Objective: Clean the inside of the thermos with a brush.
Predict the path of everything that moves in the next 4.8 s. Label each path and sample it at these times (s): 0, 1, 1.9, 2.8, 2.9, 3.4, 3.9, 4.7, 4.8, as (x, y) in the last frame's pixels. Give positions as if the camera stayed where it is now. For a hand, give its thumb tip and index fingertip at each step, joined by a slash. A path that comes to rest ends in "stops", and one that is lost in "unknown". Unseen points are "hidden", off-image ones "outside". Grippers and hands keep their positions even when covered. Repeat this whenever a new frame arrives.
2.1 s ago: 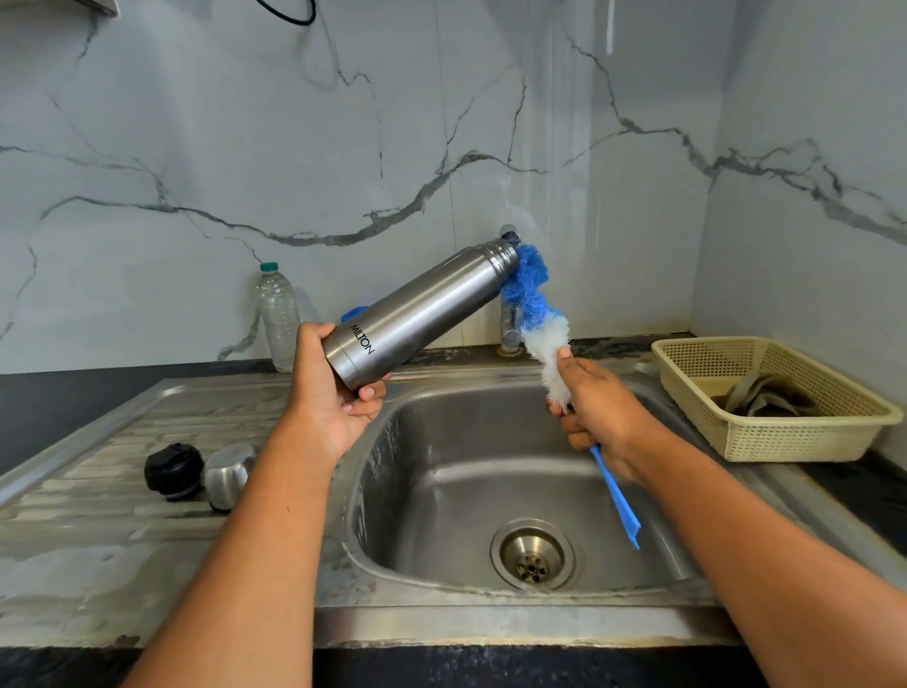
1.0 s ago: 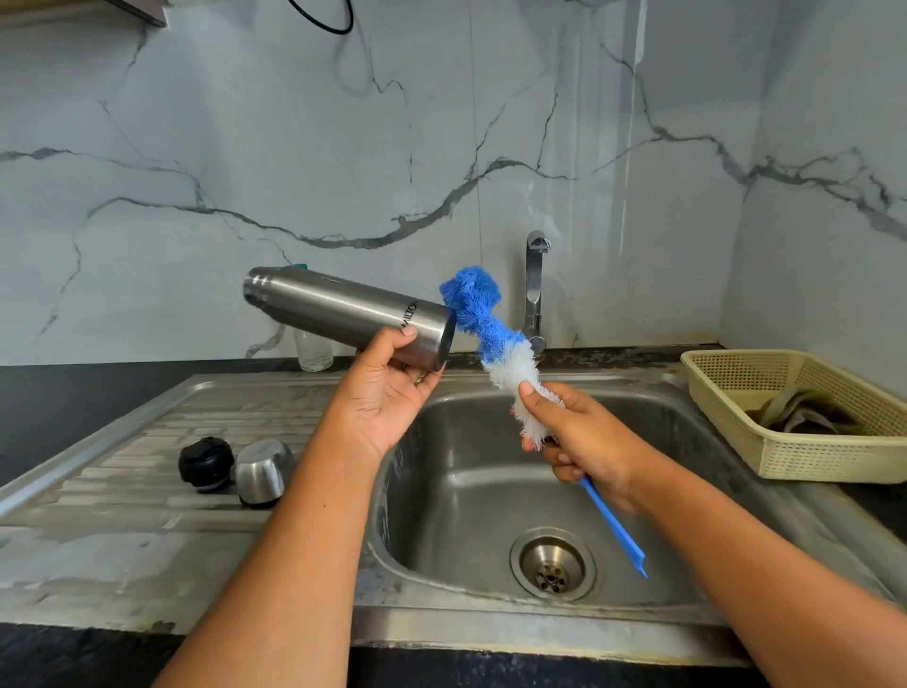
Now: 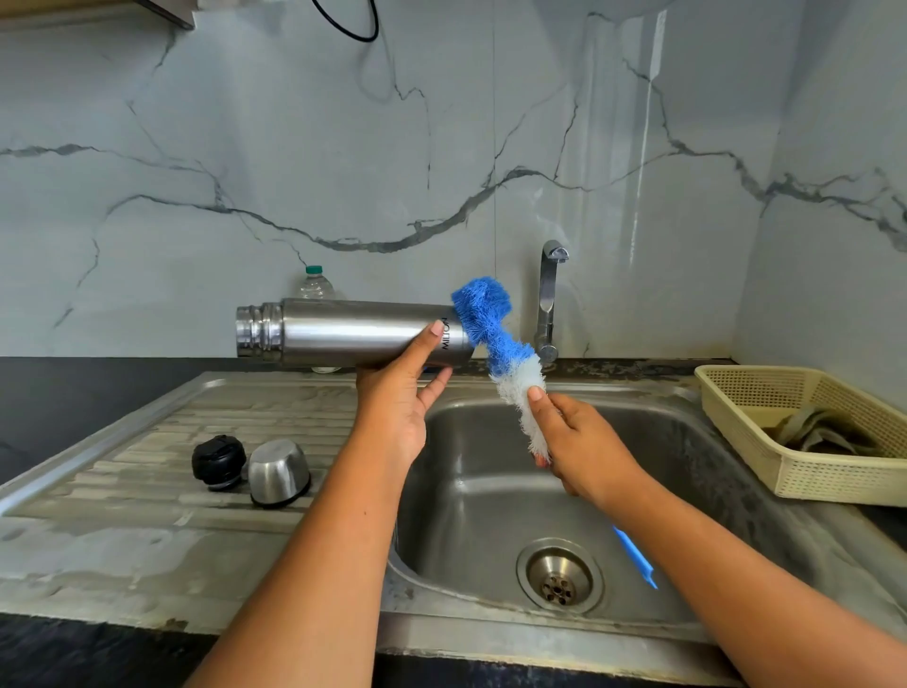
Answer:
blue and white bottle brush: (527, 397) (548, 405) (531, 398) (526, 397) (523, 400) (517, 399) (512, 404) (510, 409) (506, 414)
left hand: (442, 324)/(413, 326) (433, 321)/(429, 325) (420, 312)/(415, 312) (421, 318)/(407, 323) (418, 315)/(407, 324) (406, 312)/(406, 325) (399, 316)/(409, 333) (392, 312)/(405, 335) (386, 312)/(401, 338)
right hand: (533, 384)/(521, 422) (548, 382)/(535, 421) (523, 397)/(536, 428) (538, 370)/(518, 413) (533, 373)/(512, 405) (523, 376)/(502, 409) (517, 380)/(502, 425) (516, 385)/(493, 417) (514, 390)/(492, 425)

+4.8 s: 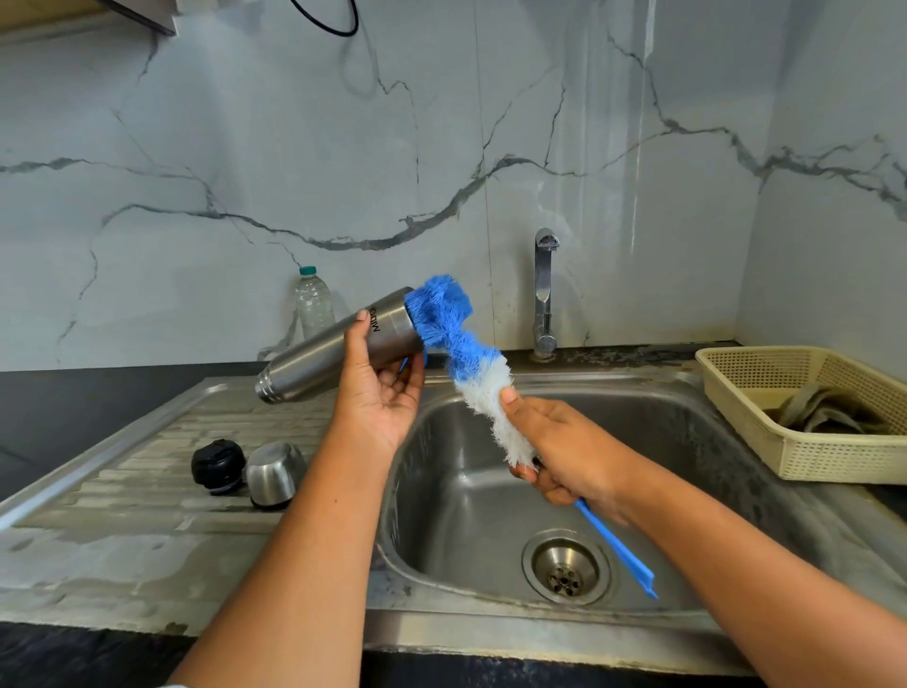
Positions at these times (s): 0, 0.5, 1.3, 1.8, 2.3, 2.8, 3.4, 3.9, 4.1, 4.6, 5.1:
stainless steel thermos: (340, 348) (378, 335) (376, 322) (360, 320) (351, 330) (345, 327) (361, 325) (362, 321) (409, 329) (490, 372) (480, 323)
blue and white bottle brush: (497, 407) (498, 397) (513, 397) (515, 394) (503, 394) (501, 406) (504, 404) (532, 385) (542, 376) (600, 349) (617, 334)
left hand: (375, 309)/(393, 335) (383, 304)/(414, 330) (375, 302)/(419, 313) (388, 302)/(409, 313) (381, 302)/(404, 322) (368, 296)/(400, 317) (375, 290)/(412, 309) (409, 313)/(412, 326) (460, 375)/(427, 350) (458, 421)/(444, 347) (454, 353)/(374, 311)
right hand: (504, 382)/(485, 419) (502, 381)/(496, 424) (517, 383)/(514, 429) (520, 381)/(514, 425) (507, 384)/(503, 427) (503, 396)/(501, 439) (507, 396)/(502, 433) (539, 370)/(524, 405) (551, 366)/(541, 392) (563, 358)/(577, 353) (579, 341)/(588, 341)

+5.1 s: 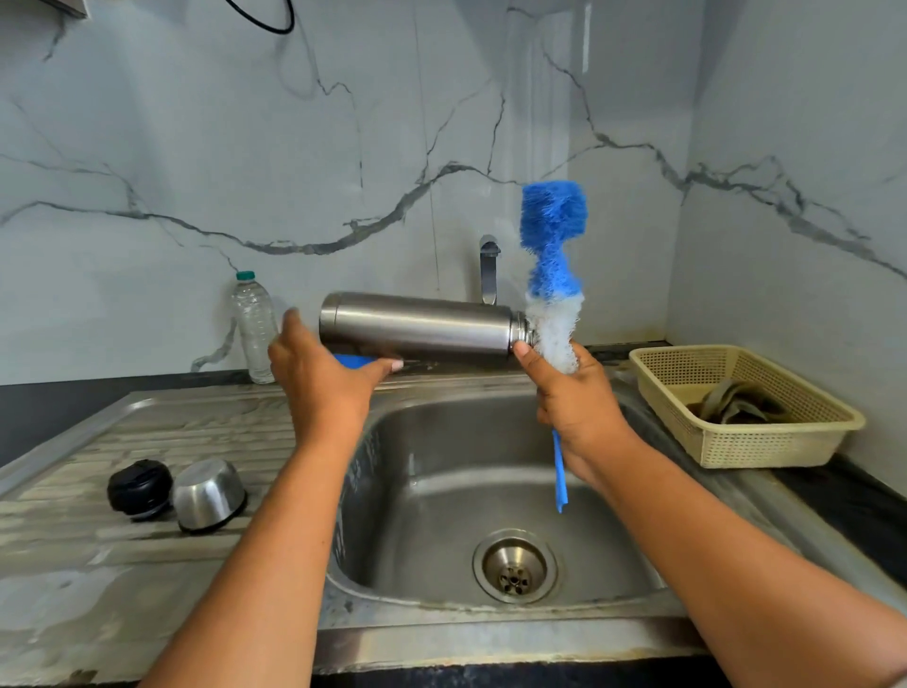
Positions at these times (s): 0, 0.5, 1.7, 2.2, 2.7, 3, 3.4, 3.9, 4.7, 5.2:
stainless steel thermos: (422, 329) (361, 346) (284, 350) (304, 342) (256, 357) (245, 365) (278, 357) (278, 346) (270, 342) (308, 339)
blue and white bottle brush: (554, 338) (505, 366) (467, 409) (463, 401) (459, 406) (447, 406) (453, 396) (466, 392) stops
left hand: (398, 359)/(314, 318) (401, 328)/(404, 333) (337, 329)/(318, 333) (365, 336)/(341, 334) (318, 322)/(308, 331) (295, 320)/(307, 333) (314, 310)/(339, 327) (286, 307)/(323, 321) (291, 311)/(319, 312) (294, 317)/(340, 327)
right hand: (519, 345)/(527, 345) (477, 363)/(487, 365) (470, 388)/(461, 419) (467, 382)/(459, 414) (463, 388)/(460, 426) (452, 396)/(459, 435) (455, 395)/(452, 409) (471, 391)/(470, 406) (459, 423)/(457, 417) (466, 418)/(459, 420)

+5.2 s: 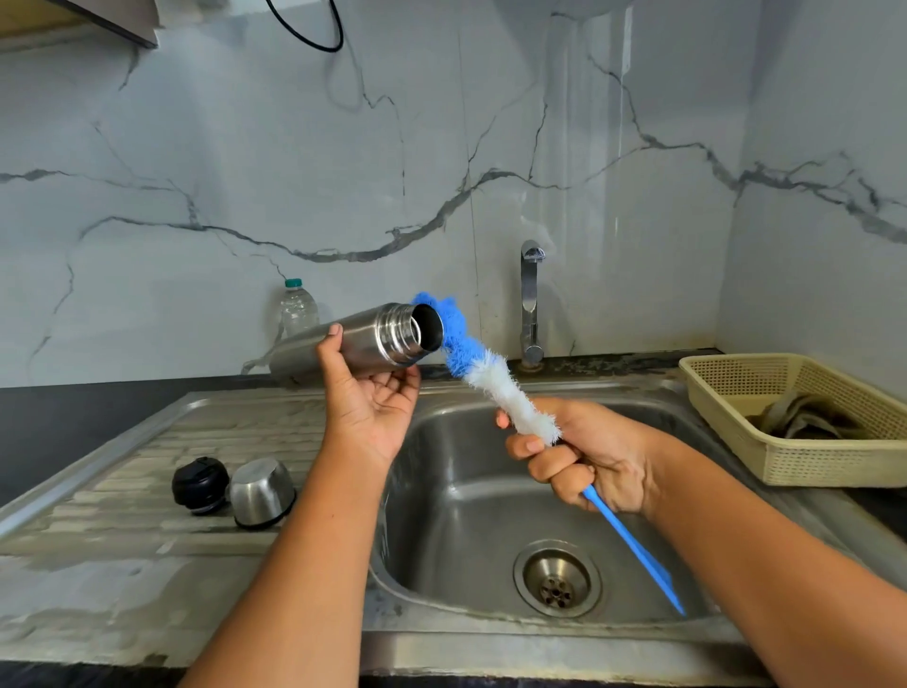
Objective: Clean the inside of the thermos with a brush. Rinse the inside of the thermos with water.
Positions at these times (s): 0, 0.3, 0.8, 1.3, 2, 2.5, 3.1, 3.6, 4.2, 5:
stainless steel thermos: (357, 345) (359, 352) (360, 355) (306, 354) (291, 362) (272, 375) (283, 373) (315, 375) (355, 377) (348, 379)
blue and white bottle brush: (516, 403) (512, 408) (519, 408) (519, 411) (498, 410) (496, 409) (503, 394) (455, 313) (407, 272) (400, 294)
left hand: (344, 323)/(386, 333) (347, 325)/(384, 340) (370, 331)/(386, 352) (335, 332)/(339, 353) (331, 339)/(322, 366) (306, 334)/(310, 358) (284, 332)/(316, 360) (301, 341)/(344, 360) (348, 347)/(382, 364) (335, 349)/(373, 362)
right hand: (513, 425)/(507, 427) (514, 403)/(507, 435) (523, 386)/(513, 413) (519, 391)/(522, 429) (500, 395)/(507, 428) (498, 396)/(504, 420) (516, 396)/(510, 381) (499, 303)/(479, 297) (417, 244)/(414, 254) (414, 276)/(410, 281)

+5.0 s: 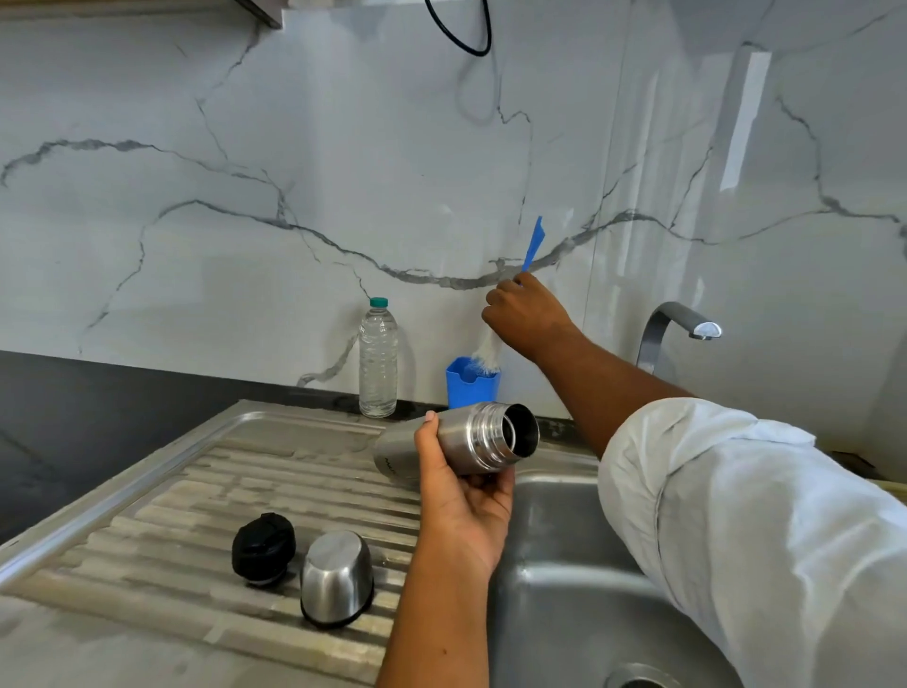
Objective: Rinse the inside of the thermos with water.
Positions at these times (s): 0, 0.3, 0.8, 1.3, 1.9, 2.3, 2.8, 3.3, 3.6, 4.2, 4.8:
stainless steel thermos: (451, 444) (449, 444) (515, 450) (572, 472) (626, 520) (709, 512) (716, 566) (701, 568) (696, 543) (672, 545) (651, 539)
chrome tap handle: (649, 433) (649, 433) (649, 433) (650, 426) (668, 416) stops
left hand: (445, 407)/(478, 423) (444, 409)/(478, 427) (536, 416)/(550, 446) (569, 436)/(582, 475) (654, 502)/(631, 537) (687, 438)/(692, 481) (688, 443)/(676, 447) (708, 472)/(669, 445) (732, 468)/(673, 425) (685, 463)/(664, 431) (714, 580)/(646, 487)
right hand: (517, 318)/(510, 322) (531, 320)/(516, 308) (678, 443)/(663, 437) (656, 436)/(649, 405) (685, 530)/(639, 428) (708, 573)/(685, 488) (677, 537)/(685, 475) (673, 564)/(686, 489) (663, 552)/(683, 478) (649, 530)/(679, 447) (643, 512)/(682, 453)

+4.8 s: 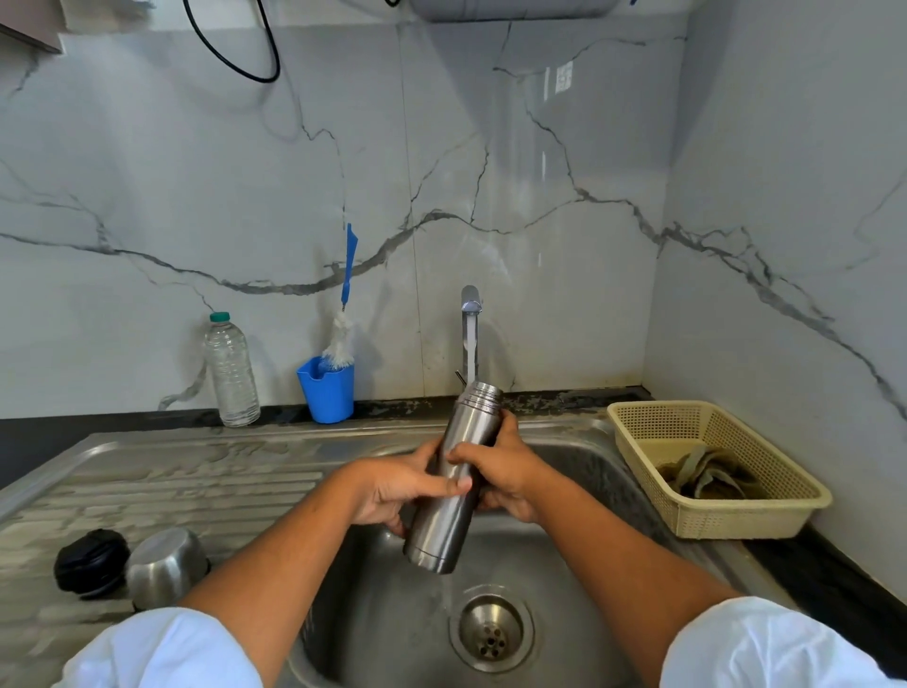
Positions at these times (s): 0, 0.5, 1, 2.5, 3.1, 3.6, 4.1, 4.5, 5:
stainless steel thermos: (453, 479) (451, 450) (471, 427) (494, 449) (478, 464) (484, 427) (490, 429) (493, 473) (480, 499)
left hand: (478, 497)/(458, 440) (452, 491)/(446, 412) (454, 418)/(429, 395) (458, 390)/(469, 381) (441, 379)/(452, 390) (454, 399)/(461, 404) (481, 428)/(461, 397) (496, 414)/(478, 398) (451, 385)/(465, 382)
right hand: (445, 459)/(484, 407) (462, 412)/(504, 401) (494, 417)/(533, 422) (466, 455)/(494, 407) (434, 433)/(474, 407) (481, 396)/(527, 400) (525, 423)/(529, 448) (459, 468)/(486, 421) (448, 468)/(481, 438)

